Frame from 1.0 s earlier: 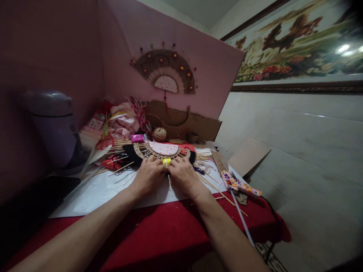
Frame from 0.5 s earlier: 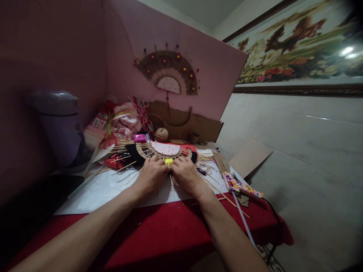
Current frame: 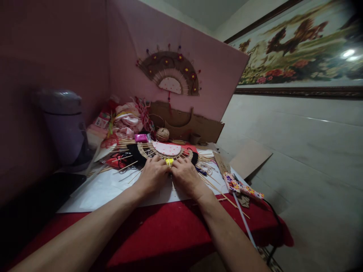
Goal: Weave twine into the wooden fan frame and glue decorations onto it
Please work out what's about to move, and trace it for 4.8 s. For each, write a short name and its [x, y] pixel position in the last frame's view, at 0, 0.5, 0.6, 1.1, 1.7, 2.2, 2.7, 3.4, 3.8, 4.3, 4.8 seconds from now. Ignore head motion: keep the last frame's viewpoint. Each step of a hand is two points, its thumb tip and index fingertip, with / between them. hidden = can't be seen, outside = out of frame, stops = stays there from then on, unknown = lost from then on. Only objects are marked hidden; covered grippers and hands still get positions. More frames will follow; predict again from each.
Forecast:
floral-patterned hot glue gun: [239, 187] [239, 187] [239, 187] [239, 187] [237, 185] [240, 186] [252, 173] [185, 176] stops
right hand: [171, 170]/[170, 171] [172, 172]/[172, 171] [172, 171]/[172, 171] [172, 169]/[172, 170] [245, 184]/[240, 176] [248, 193]/[238, 179] [246, 178]/[244, 183] [178, 180]/[183, 187] stops

